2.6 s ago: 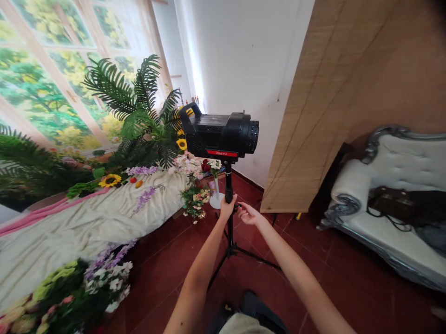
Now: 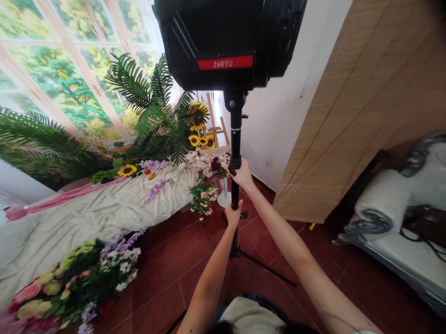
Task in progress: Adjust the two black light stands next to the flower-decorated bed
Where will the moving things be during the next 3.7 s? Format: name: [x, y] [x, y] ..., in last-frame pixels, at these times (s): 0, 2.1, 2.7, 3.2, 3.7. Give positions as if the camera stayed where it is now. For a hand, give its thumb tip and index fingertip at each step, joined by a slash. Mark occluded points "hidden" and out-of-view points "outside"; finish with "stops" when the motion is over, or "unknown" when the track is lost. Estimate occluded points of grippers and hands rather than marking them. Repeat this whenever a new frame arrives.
black light stand with ZHEYU LED light: [236, 135] [235, 154] stops
right hand: [224, 164]/[229, 164] [246, 212]/[248, 219] [247, 212]/[248, 219] [247, 213]/[247, 218] [248, 213]/[244, 214]

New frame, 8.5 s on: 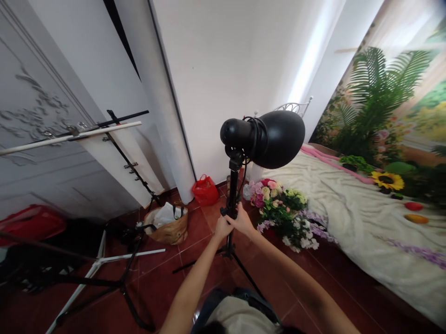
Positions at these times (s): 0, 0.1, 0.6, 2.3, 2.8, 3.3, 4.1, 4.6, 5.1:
black light stand with dome reflector lamp: [234, 175] [234, 175] [240, 109] [240, 113] [243, 112] [244, 113] [247, 121] [249, 125] [249, 125]
left hand: [235, 221]/[234, 216] [235, 218]/[235, 214] [239, 211]/[237, 213] [238, 210]/[237, 214] [238, 211]/[236, 214] [239, 211]/[237, 215] [240, 215]/[237, 213] [243, 326]/[244, 332] outside
right hand: [228, 216]/[232, 205] [227, 212]/[228, 207] [227, 181]/[229, 178] [236, 208]/[238, 217] unknown

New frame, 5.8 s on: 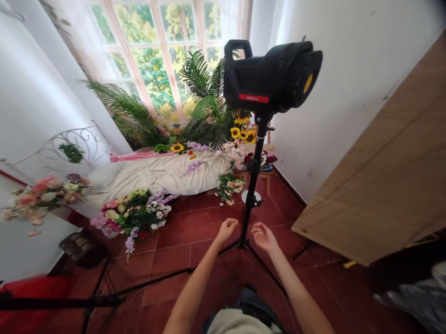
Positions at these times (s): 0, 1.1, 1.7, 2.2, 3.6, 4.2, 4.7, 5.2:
black light stand with ZHEYU LED light: [260, 141] [252, 142] [256, 143] [256, 143] [262, 134] [255, 170] stops
left hand: [238, 222]/[238, 222] [258, 183]/[255, 188] [258, 183]/[256, 188] [258, 183]/[256, 187] [260, 194]/[255, 192] [256, 197]/[254, 195] [258, 196]/[256, 194] [259, 195]/[256, 196]
right hand: [258, 225]/[260, 225] [263, 199]/[262, 199] [261, 197]/[256, 204] [261, 209]/[260, 201] [251, 156]/[255, 151] [249, 183]/[252, 177] [251, 186]/[254, 180] [262, 197]/[261, 204]

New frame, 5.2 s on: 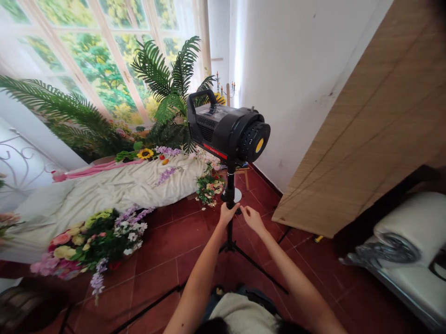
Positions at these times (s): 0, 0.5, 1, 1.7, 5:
left hand: [239, 205]/[235, 205] [239, 204]/[236, 206] [238, 202]/[236, 204] [239, 202]/[236, 205] outside
right hand: [242, 208]/[242, 214] [243, 208]/[240, 217] [245, 208]/[243, 217] [240, 210]/[245, 211] outside

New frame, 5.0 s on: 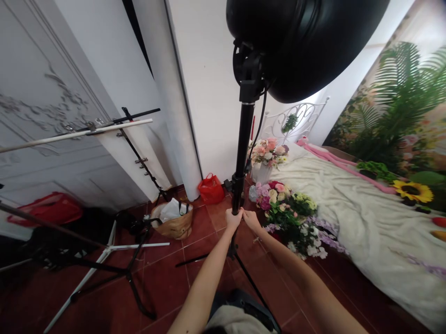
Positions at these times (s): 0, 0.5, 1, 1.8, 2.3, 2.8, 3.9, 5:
black light stand with dome reflector lamp: [247, 113] [248, 110] [246, 110] [243, 109] [245, 110] [244, 109] [248, 97] [242, 172]
left hand: [242, 209]/[240, 214] [242, 210]/[241, 214] [242, 210]/[241, 214] [242, 210]/[241, 213] [242, 210]/[241, 213] [242, 209]/[241, 212] [245, 210]/[242, 211] [241, 225]/[237, 216]
right hand: [241, 209]/[241, 218] [248, 224]/[244, 216] [245, 226]/[246, 217] [245, 217]/[243, 215] [243, 217]/[239, 211] [244, 221]/[242, 215] [231, 173]/[237, 169] [227, 207]/[231, 205]

